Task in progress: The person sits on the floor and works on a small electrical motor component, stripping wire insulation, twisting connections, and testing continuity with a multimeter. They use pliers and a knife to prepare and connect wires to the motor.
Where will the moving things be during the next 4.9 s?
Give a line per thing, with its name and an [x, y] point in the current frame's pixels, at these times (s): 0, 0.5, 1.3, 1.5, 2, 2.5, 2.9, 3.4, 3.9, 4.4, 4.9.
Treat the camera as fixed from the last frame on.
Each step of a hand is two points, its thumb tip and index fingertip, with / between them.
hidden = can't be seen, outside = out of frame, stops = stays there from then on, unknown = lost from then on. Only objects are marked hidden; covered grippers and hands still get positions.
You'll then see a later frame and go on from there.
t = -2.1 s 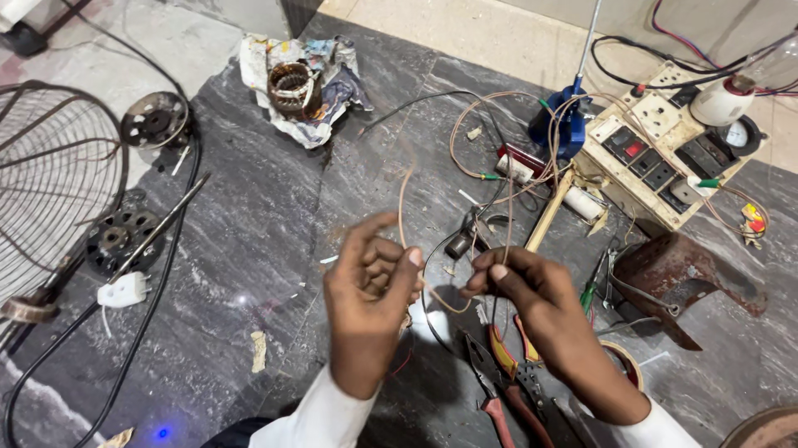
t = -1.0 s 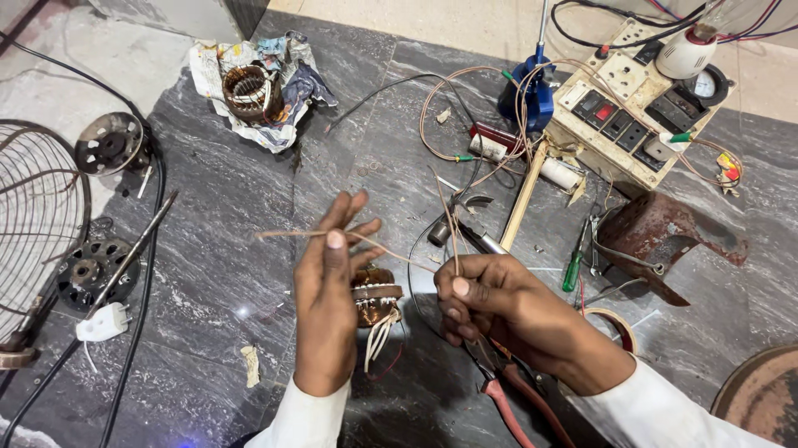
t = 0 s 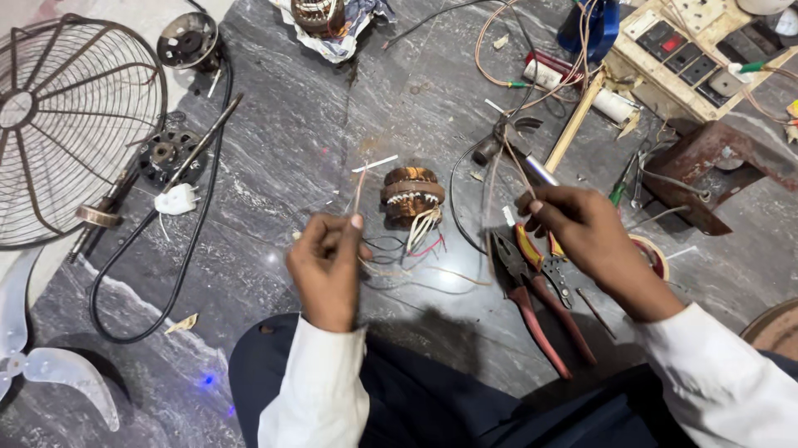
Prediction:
thin copper-coloured test lead wire: [468, 279] [439, 296] [461, 289] [463, 289] [464, 281] [462, 277] [461, 273] [461, 263] stops
left hand: [355, 219]/[355, 229] [333, 212]/[331, 219] [399, 180]/[389, 180] [398, 182]/[388, 182] [398, 179]/[388, 186] [403, 181]/[393, 187] stops
right hand: [534, 205]/[524, 206] [525, 211]/[511, 209] [501, 275]/[500, 273] [492, 273]/[492, 272] [486, 270]/[486, 271] [485, 268]/[486, 272] [478, 273]/[478, 276] stops

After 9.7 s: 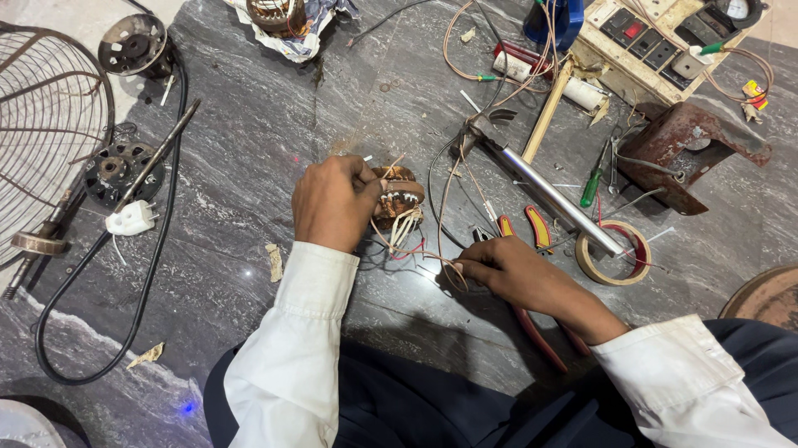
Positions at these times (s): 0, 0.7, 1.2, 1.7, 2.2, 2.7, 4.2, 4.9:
thin copper-coloured test lead wire: [441, 259] [441, 260] [441, 259] [443, 259] [449, 231] [473, 188] [441, 172] [457, 165]
white plug with green sleeve: [691, 61] [691, 61] [691, 61] [691, 61] [691, 61] [691, 61] [684, 59] [655, 42]
left hand: [381, 182]/[376, 185] [379, 182]/[376, 187] [381, 182]/[376, 187] [382, 182]/[375, 187] [397, 148]/[393, 160] [492, 218]/[492, 226] [464, 261]/[456, 266] [518, 199]/[515, 213]
right hand: [459, 268]/[455, 266] [457, 269]/[454, 266] [459, 268]/[455, 266] [460, 269]/[455, 267] [515, 219]/[511, 231] [507, 220]/[496, 211] [680, 73]/[675, 61] [544, 290]/[512, 246]

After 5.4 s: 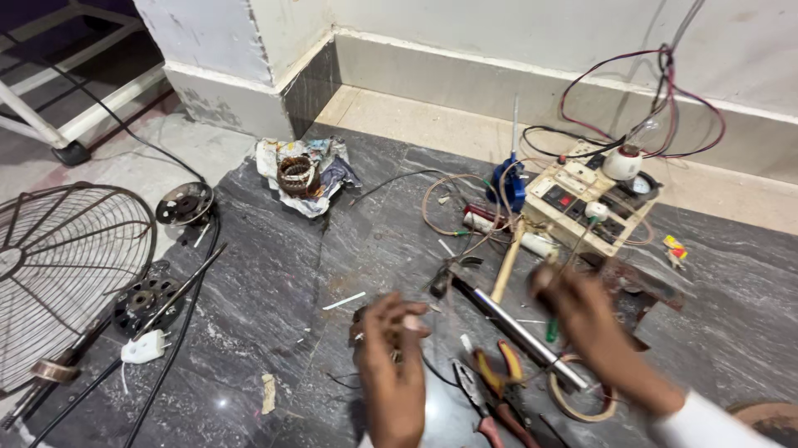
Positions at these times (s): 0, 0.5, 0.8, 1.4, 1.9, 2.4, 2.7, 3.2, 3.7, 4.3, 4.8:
thin copper-coloured test lead wire: [542, 255] [420, 154] [443, 251] stops
left hand: [409, 318]/[401, 294] [181, 337]/[184, 321] [213, 335]/[214, 325] [352, 346]/[355, 331] [361, 350]/[367, 337] [363, 351]/[365, 334] [357, 348]/[358, 333] [354, 346]/[355, 333] [354, 347]/[356, 338] [349, 343]/[352, 336] [351, 340]/[353, 333]
right hand: [544, 277]/[534, 288] [459, 128]/[459, 126] [480, 346]/[467, 314] [457, 366]/[448, 349] [442, 384]/[433, 367] [438, 392]/[427, 372] [441, 392]/[433, 371] stops

